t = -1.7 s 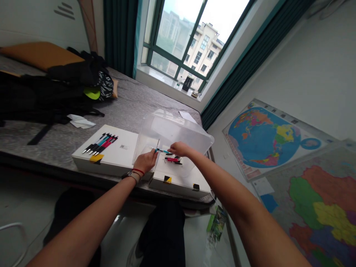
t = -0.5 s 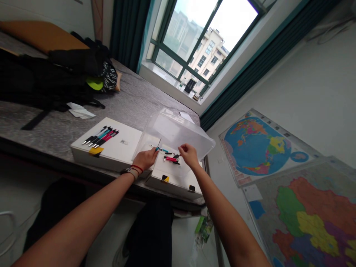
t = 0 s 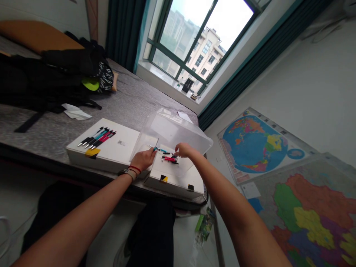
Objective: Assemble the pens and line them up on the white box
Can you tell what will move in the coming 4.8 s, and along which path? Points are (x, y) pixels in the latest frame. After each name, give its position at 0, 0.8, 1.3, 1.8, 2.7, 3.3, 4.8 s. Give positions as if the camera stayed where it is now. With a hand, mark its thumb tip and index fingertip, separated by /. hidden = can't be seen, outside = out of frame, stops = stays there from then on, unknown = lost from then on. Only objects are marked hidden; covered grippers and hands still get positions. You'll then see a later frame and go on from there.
teal pen barrel with refill: (155, 148) (155, 148) (155, 149) (154, 148) (155, 149) (147, 170) (145, 174)
left hand: (157, 152)/(154, 152) (156, 152)/(154, 152) (156, 152)/(154, 152) (156, 152)/(153, 152) (158, 152)/(154, 154) (150, 174)/(144, 181) (148, 177)/(150, 177)
right hand: (175, 155)/(176, 153) (163, 157)/(162, 157) (170, 148)/(171, 148) (175, 152)/(176, 149) (169, 152)/(167, 150) (164, 148)/(163, 146) (172, 154)/(171, 154)

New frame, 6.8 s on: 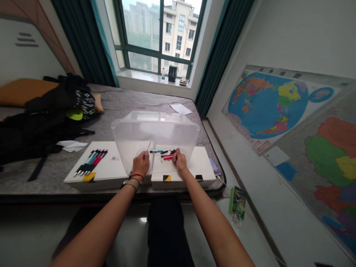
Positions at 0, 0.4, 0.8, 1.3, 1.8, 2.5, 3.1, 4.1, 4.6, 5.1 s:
left hand: (148, 152)/(148, 159) (142, 154)/(146, 158) (142, 154)/(146, 159) (141, 153)/(146, 159) (141, 154)/(145, 159) (140, 154)/(145, 159) (140, 154)/(145, 159) (138, 154)/(144, 159) (140, 155)/(145, 160) (141, 154)/(146, 157)

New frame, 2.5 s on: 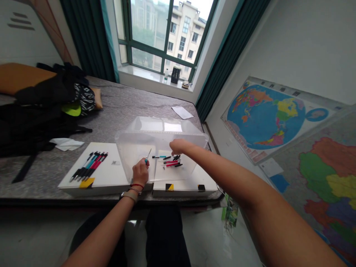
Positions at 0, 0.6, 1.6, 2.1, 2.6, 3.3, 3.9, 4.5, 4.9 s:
left hand: (144, 160)/(148, 166) (145, 161)/(149, 166) (142, 161)/(148, 166) (144, 161)/(149, 167) (146, 161)/(150, 164) (148, 164)/(151, 166) (147, 163)/(151, 165) (157, 162)/(153, 161) (157, 162)/(158, 162)
right hand: (173, 155)/(173, 150) (175, 157)/(172, 152) (165, 157)/(165, 159) (177, 161)/(177, 168) (178, 162)/(177, 169) (173, 158)/(171, 159) (169, 156)/(168, 156) (166, 158)/(165, 156) (161, 161)/(160, 160)

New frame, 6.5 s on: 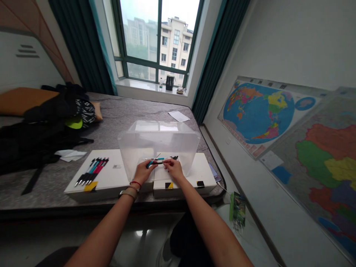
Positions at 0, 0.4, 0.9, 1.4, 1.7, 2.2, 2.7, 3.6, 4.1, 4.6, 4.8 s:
right hand: (164, 163)/(163, 162) (164, 163)/(164, 163) (164, 161)/(165, 167) (164, 162)/(165, 165) (163, 163)/(164, 165) (164, 162)/(165, 168) (164, 163)/(165, 164) (166, 157)/(165, 158) (161, 155)/(159, 153) (156, 161)/(155, 161) (157, 162)/(155, 157)

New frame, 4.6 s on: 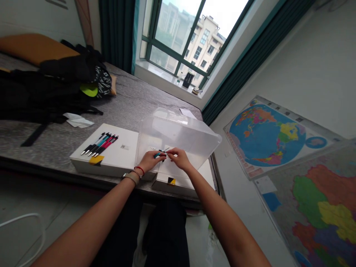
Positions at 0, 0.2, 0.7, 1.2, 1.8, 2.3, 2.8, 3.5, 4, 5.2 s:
teal pen barrel with refill: (157, 156) (157, 155) (158, 153) (164, 158) (164, 159) (164, 158) (165, 158) (161, 154) (162, 155) (161, 157)
black pen grip section: (164, 154) (164, 153) (167, 155) (183, 158) (182, 158) (181, 158) (183, 157) (172, 159) stops
left hand: (166, 157)/(166, 155) (166, 157)/(166, 155) (166, 154)/(165, 156) (169, 157)/(164, 161) (170, 159)/(164, 163) (169, 160)/(163, 163) (170, 159)/(165, 159) (162, 160)/(165, 157) (164, 160)/(166, 156) (163, 160)/(163, 158)
right hand: (167, 154)/(165, 153) (168, 155)/(166, 149) (167, 160)/(167, 156) (185, 157)/(181, 156) (186, 156)/(183, 157) (185, 157)/(184, 157) (184, 158)/(184, 157) (174, 160)/(173, 158) stops

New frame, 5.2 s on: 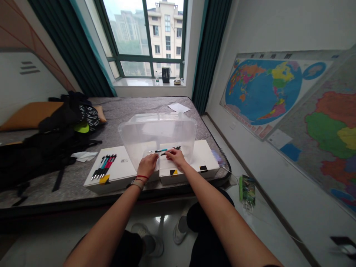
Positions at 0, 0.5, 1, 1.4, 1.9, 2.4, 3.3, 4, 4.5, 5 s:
teal pen barrel with refill: (155, 156) (155, 158) (154, 156) (160, 154) (164, 154) (164, 154) (167, 153) (163, 154) (163, 154) (163, 151)
black pen grip section: (164, 154) (165, 153) (164, 155) (165, 155) (169, 155) stops
left hand: (158, 158)/(158, 157) (159, 158)/(158, 154) (157, 158)/(159, 155) (161, 156)/(164, 153) (163, 157)/(168, 151) (160, 158)/(166, 149) (162, 159)/(168, 152) (162, 157)/(163, 147) (163, 160)/(163, 147) (152, 150)/(149, 148)

